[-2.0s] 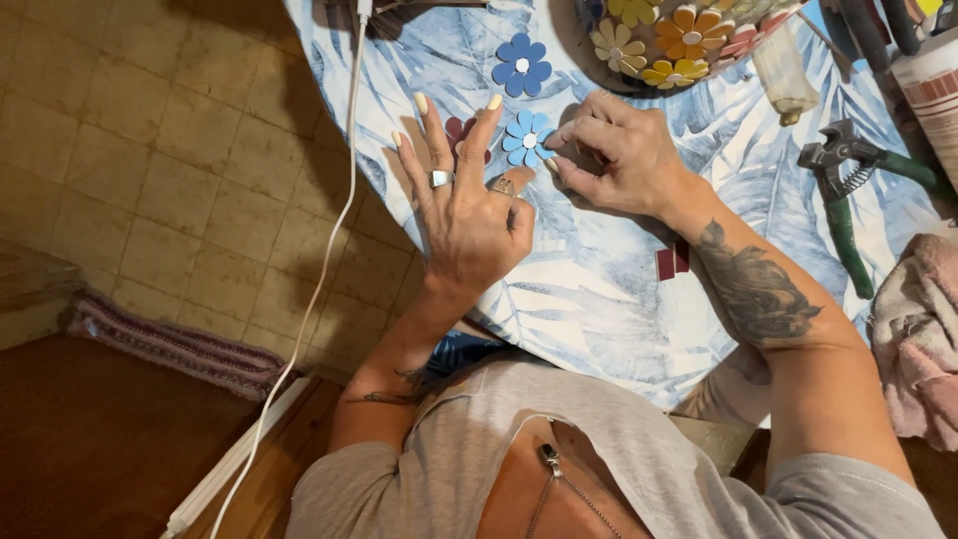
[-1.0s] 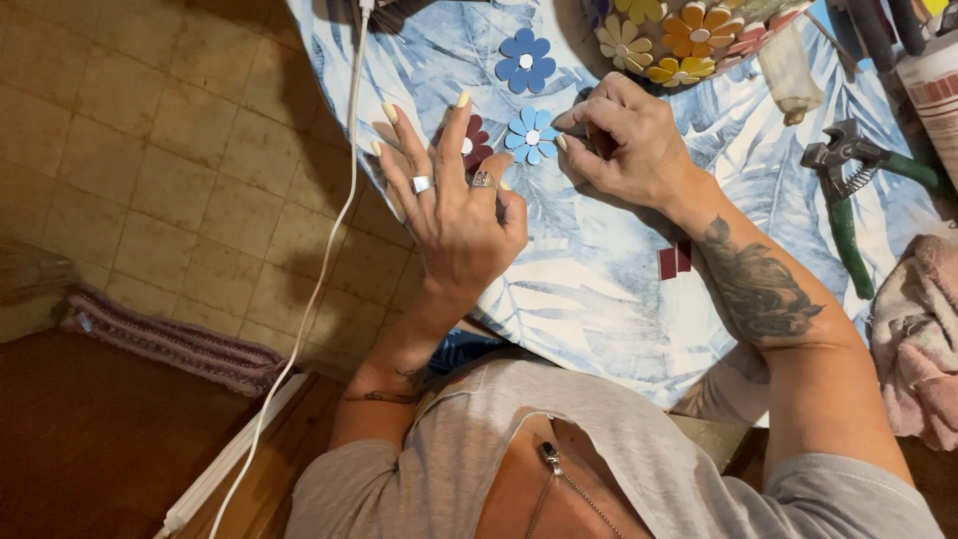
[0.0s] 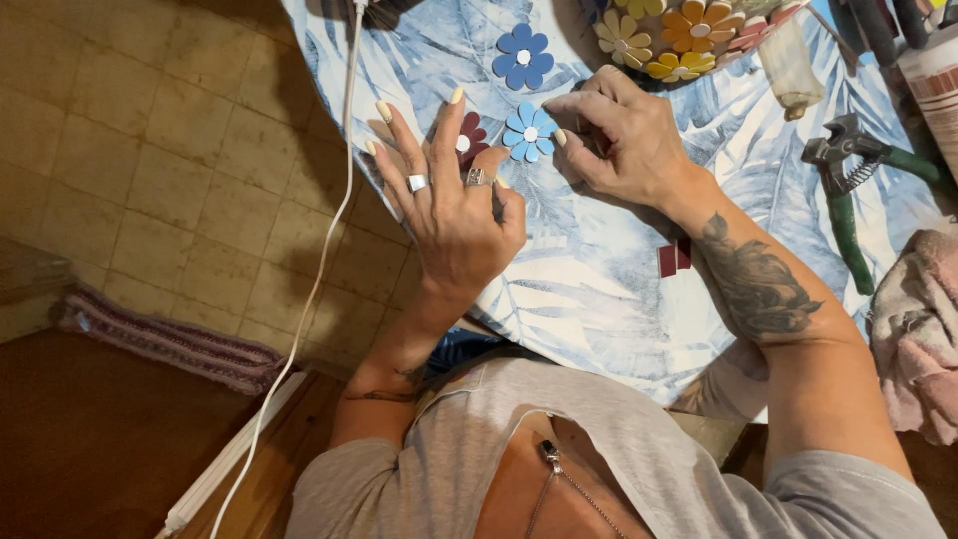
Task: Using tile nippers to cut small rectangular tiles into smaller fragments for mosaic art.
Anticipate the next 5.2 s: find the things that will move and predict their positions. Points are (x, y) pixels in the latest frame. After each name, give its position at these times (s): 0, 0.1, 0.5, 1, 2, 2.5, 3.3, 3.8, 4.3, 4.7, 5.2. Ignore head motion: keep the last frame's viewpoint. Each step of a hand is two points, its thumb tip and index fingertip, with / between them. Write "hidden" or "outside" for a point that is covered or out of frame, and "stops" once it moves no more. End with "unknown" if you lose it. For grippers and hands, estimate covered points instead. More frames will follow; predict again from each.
green-handled tile nippers: (856, 166) (856, 166) (856, 166) (856, 166) (856, 166) (856, 166) (856, 166) (856, 166) (895, 201) outside (894, 255)
small maroon rectangular tile: (684, 253) (684, 253) (684, 253) (684, 253) (684, 253) (684, 253) (684, 253) (684, 253) (684, 253) (684, 253) (680, 277)
left hand: (489, 187)/(507, 156) (489, 186)/(508, 156) (491, 187)/(508, 158) (489, 187)/(505, 160) (490, 190)/(506, 161) (500, 201)/(506, 210) (533, 235)/(559, 219) (692, 337)/(726, 321) (656, 401)/(699, 389) (698, 311)/(699, 273) (691, 286)/(678, 274)
right hand: (567, 133)/(548, 103) (567, 135)/(545, 106) (570, 134)/(545, 106) (573, 132)/(580, 124) (562, 149)/(561, 141) (561, 148)/(576, 141) (654, 145)/(631, 117) (867, 366)/(820, 348) (889, 232)/(906, 243) outside (853, 303)/(849, 305)

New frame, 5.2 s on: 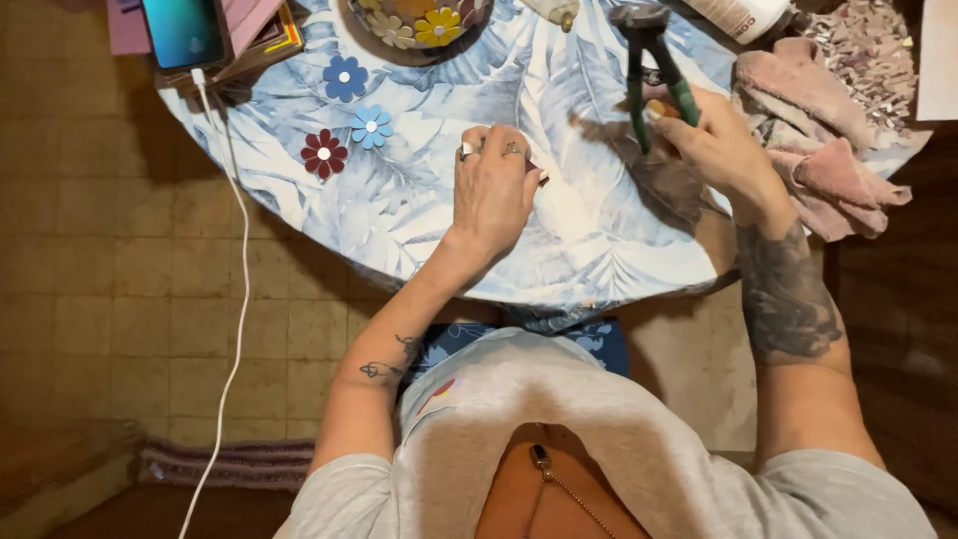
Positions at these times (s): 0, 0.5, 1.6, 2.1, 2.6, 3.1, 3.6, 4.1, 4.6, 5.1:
green-handled tile nippers: (653, 63) (588, 94) (638, 29) (617, 48) (615, 52) (614, 57) (610, 59) stops
small maroon rectangular tile: (539, 174) hidden (553, 31) (551, 32) (554, 31) (556, 32) (553, 37) (555, 39) (555, 30) (556, 20)
left hand: (541, 172)/(522, 166) (547, 153)/(550, 145) (553, 32)/outside (548, 26)/(538, 4) (554, 24)/(547, 1) (555, 26)/(550, 1) (555, 29)/(544, 13) (555, 30)/(545, 16) (555, 27)/(546, 13) (550, 26)/outside
right hand: (651, 116)/(655, 121) (606, 132)/(609, 129) (645, 54)/(657, 35) (639, 61)/(651, 47) (637, 70)/(650, 54) (643, 70)/(655, 62) (636, 74)/(650, 59) (640, 75)/(652, 65) (639, 78)/(655, 76) (637, 77)/(650, 65)

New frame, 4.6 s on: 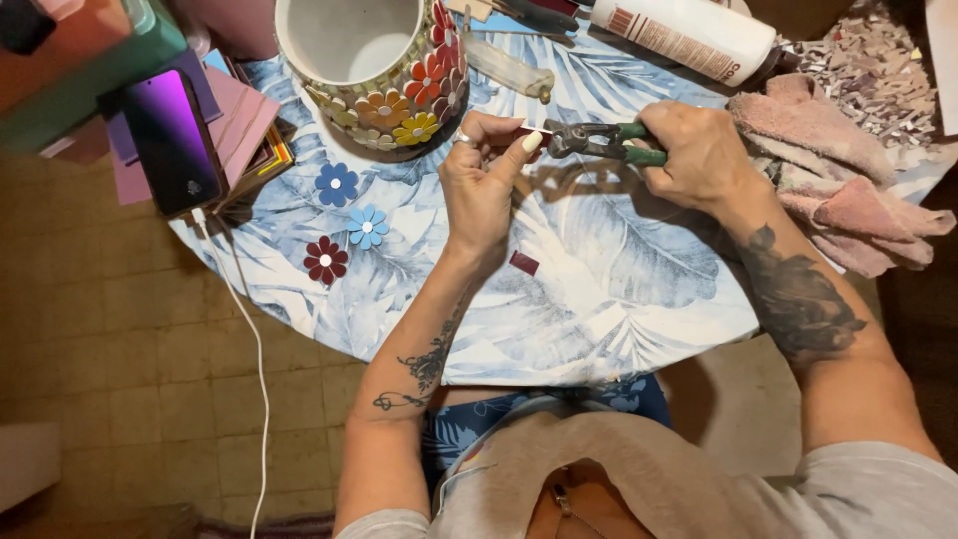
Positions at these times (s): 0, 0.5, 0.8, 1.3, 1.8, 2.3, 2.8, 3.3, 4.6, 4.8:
left hand: (532, 137)/(521, 126) (528, 135)/(524, 111) (532, 138)/(529, 121) (539, 141)/(537, 124) (531, 147)/(525, 163) (532, 145)/(531, 173) (529, 145)/(531, 173) (528, 145)/(527, 173) (531, 150)/(518, 176) (529, 149)/(518, 178)
right hand: (630, 148)/(648, 143) (628, 152)/(639, 136) (644, 162)/(636, 137) (641, 157)/(640, 140) (639, 166)/(644, 152) (625, 166)/(641, 155) (629, 168)/(650, 160) (633, 177)/(633, 151) (640, 171)/(633, 153) (636, 172)/(637, 160)

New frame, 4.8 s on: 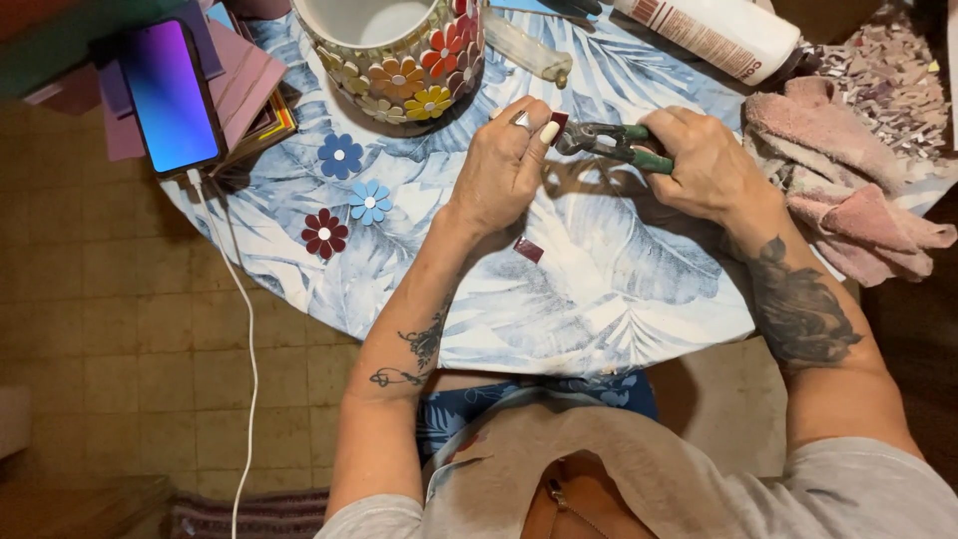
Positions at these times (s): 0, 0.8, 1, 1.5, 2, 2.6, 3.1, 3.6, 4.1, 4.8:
small maroon rectangular tile: (558, 121) (558, 141) (557, 145) (565, 123) (564, 127) (560, 134) (558, 138) (558, 141) (562, 121) (556, 126)
left hand: (549, 122)/(533, 153) (547, 144)/(528, 165) (547, 150)/(526, 168) (554, 130)/(553, 152) (553, 129)/(550, 156) (546, 136)/(541, 159) (544, 142)/(539, 158) (547, 143)/(545, 157) (553, 128)/(561, 146) (552, 128)/(553, 152)

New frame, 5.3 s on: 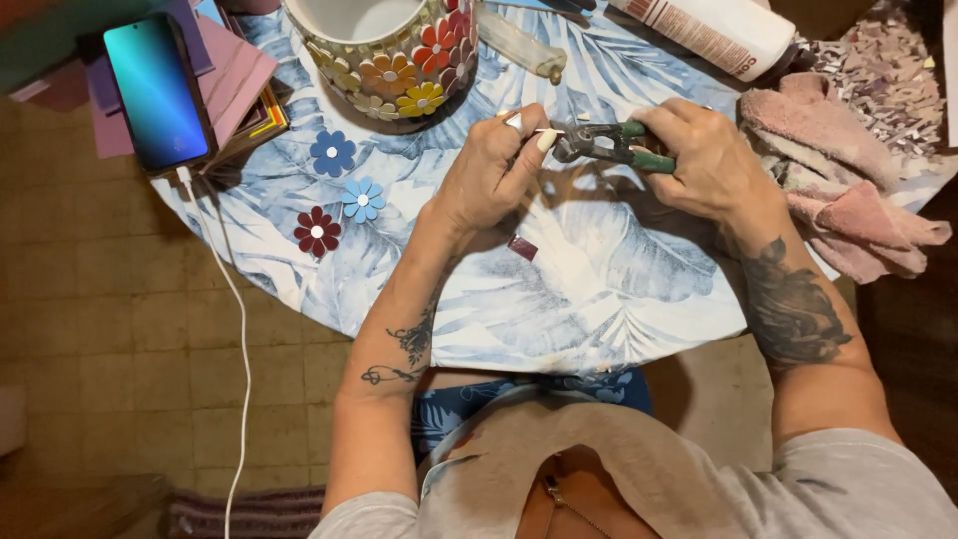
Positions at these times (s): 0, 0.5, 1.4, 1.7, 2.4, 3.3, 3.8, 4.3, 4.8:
left hand: (545, 136)/(524, 159) (544, 138)/(537, 160) (544, 146)/(532, 171) (544, 151)/(533, 172) (541, 122)/(552, 142) (543, 131)/(538, 154) stops
right hand: (649, 161)/(639, 121) (633, 159)/(639, 139) (635, 169)/(639, 147) (630, 167)/(635, 147) (632, 157)/(641, 142) (632, 167)/(635, 143) (647, 160)/(641, 146) (632, 166)/(633, 145) (632, 163)/(627, 138)

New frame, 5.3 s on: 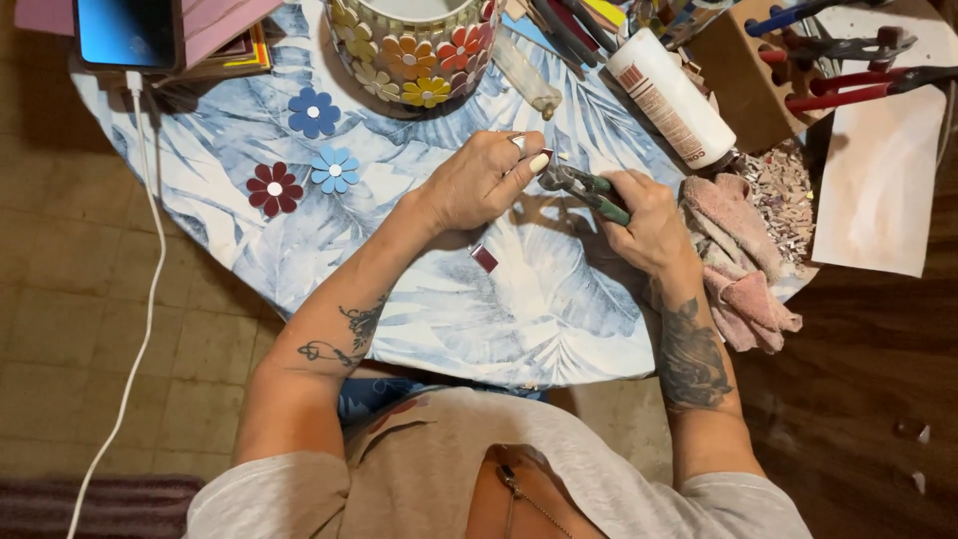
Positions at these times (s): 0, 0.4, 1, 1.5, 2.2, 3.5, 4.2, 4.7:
right hand: (596, 208)/(598, 184) (599, 209)/(597, 187) (596, 205)/(599, 187) (603, 209)/(605, 190) (601, 213)/(606, 194) (600, 210)/(611, 195) (599, 215)/(612, 207) (601, 218)/(609, 198)

